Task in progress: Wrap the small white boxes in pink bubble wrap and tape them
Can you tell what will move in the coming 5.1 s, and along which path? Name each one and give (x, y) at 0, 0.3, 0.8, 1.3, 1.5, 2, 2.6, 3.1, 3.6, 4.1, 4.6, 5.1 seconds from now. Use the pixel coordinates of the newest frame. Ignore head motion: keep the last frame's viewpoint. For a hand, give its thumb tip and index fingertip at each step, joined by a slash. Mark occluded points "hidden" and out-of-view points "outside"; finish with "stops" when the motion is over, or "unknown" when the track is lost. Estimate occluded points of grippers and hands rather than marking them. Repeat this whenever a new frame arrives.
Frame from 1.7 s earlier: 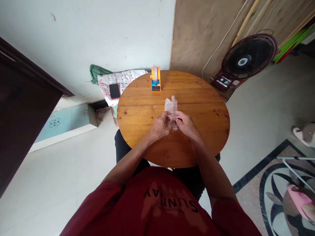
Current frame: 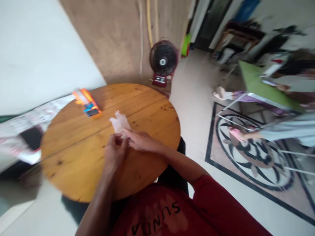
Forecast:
pink bubble wrap sheet: (120, 125) (119, 126) (120, 129) (122, 128) (124, 129) (125, 130) (126, 132) (125, 130) (125, 129) (122, 129) (125, 132) (126, 139)
left hand: (130, 138)/(124, 136) (128, 138)/(124, 137) (128, 139)/(126, 135) (129, 139)/(127, 135) (130, 140)/(127, 136) (130, 140)/(128, 133) (130, 139)/(124, 127) (130, 138)/(130, 135) (130, 138)/(129, 133) (128, 138)/(130, 137) (128, 139)/(129, 137) (124, 142)/(123, 142)

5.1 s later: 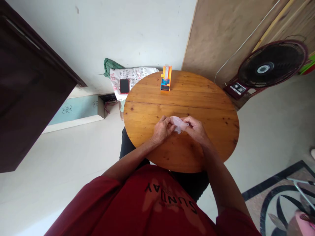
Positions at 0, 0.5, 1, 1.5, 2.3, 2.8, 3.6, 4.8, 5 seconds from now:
pink bubble wrap sheet: (178, 124) (174, 127) (176, 130) (174, 130) (176, 122) (176, 122) (176, 123) (171, 123) (172, 122)
left hand: (174, 125)/(173, 125) (170, 131)/(171, 119) (170, 129)/(177, 124) (168, 130)/(177, 124) (177, 120)/(178, 121) (178, 123)/(179, 119) (177, 126)/(179, 119) (175, 119)/(175, 118) (174, 118)/(175, 116)
right hand: (181, 125)/(183, 126) (181, 132)/(179, 135) (183, 133)/(180, 135) (180, 133)/(175, 134) (177, 127)/(179, 119) (179, 123)/(179, 118) (186, 114)/(183, 117) (176, 125)/(172, 121) (184, 124)/(180, 117)

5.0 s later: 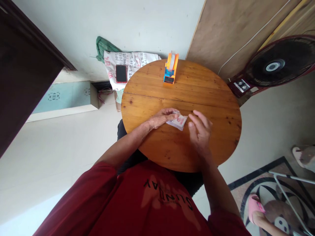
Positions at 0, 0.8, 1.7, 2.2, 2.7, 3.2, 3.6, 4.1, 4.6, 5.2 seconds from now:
pink bubble wrap sheet: (177, 121) (180, 119) (185, 118) stops
small white box with red logo: (179, 121) (183, 119) (188, 118) (188, 117) (186, 118) (187, 119) (186, 119) hidden hidden hidden
left hand: (180, 116)/(179, 114) (174, 118)/(176, 108) (181, 122)/(181, 108) (181, 121)/(183, 107) (182, 122)/(183, 108) (181, 122)/(182, 105) (181, 121)/(181, 106) (181, 121)/(181, 105) (182, 121)/(181, 107) (182, 127)/(182, 105)
right hand: (190, 124)/(187, 115) (182, 127)/(189, 112) (185, 125)/(193, 111) (185, 123)/(191, 110) (184, 123)/(190, 111) (193, 120)/(190, 115) (188, 119)/(185, 115) (186, 117)/(184, 116) (188, 114)/(186, 116) (195, 110)/(192, 111)

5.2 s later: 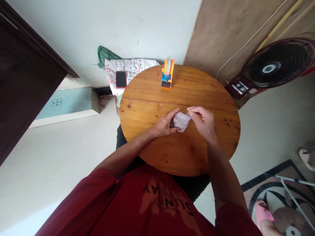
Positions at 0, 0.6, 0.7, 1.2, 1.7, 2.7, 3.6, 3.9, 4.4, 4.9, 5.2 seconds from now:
left hand: (179, 130)/(179, 108) (179, 134)/(177, 106) (179, 135)/(177, 106) (177, 125)/(181, 114) (182, 112)/(182, 113) (187, 118)/(180, 110) (168, 106)/(169, 98) (174, 121)/(176, 112) (175, 135)/(174, 139) (180, 144)/(182, 144) (181, 145)/(187, 142)
right hand: (191, 112)/(188, 114) (195, 101)/(194, 103) (196, 98)/(195, 101) (191, 98)/(192, 99) (192, 95)/(192, 98) (200, 109)/(198, 112) (200, 112)/(198, 111) (200, 112)/(198, 111) (200, 113)/(198, 111) (200, 114)/(201, 109) (199, 115)/(198, 107)

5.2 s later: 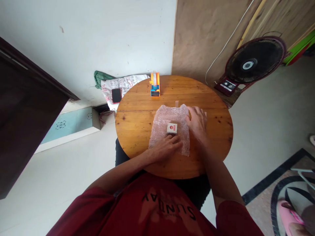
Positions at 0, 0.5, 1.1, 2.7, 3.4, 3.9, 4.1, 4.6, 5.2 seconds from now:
small white box with red logo: (172, 128) (171, 129) (172, 128) (204, 122) stops
left hand: (176, 147)/(181, 144) (177, 147)/(179, 145) (177, 147)/(177, 145) (176, 149)/(181, 140) (174, 136)/(172, 121) (174, 139)/(173, 122) stops
right hand: (187, 116)/(185, 109) (173, 134)/(168, 121) (174, 131)/(172, 127) (174, 122)/(172, 120) (174, 123)/(174, 114) (178, 127)/(180, 116) (177, 130)/(178, 119) (181, 131)/(179, 121) (201, 126)/(208, 115)

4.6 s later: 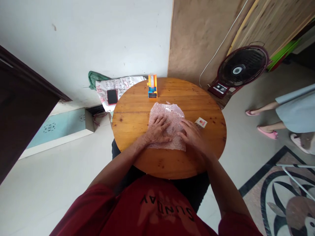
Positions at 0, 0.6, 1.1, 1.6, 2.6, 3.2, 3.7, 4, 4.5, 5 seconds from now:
pink bubble wrap sheet: (167, 127) (166, 128) (165, 129) (164, 129) (161, 130) stops
small white box with red logo: (201, 123) (199, 124) (199, 124) (159, 132) (167, 125) stops
right hand: (179, 132)/(177, 123) (197, 127)/(203, 116) (198, 126)/(201, 119) (160, 136)/(159, 128) (167, 130)/(166, 120) (166, 130)/(166, 119) (166, 129)/(167, 120) (166, 129)/(166, 120) (166, 131)/(167, 119) (168, 146)/(169, 134)

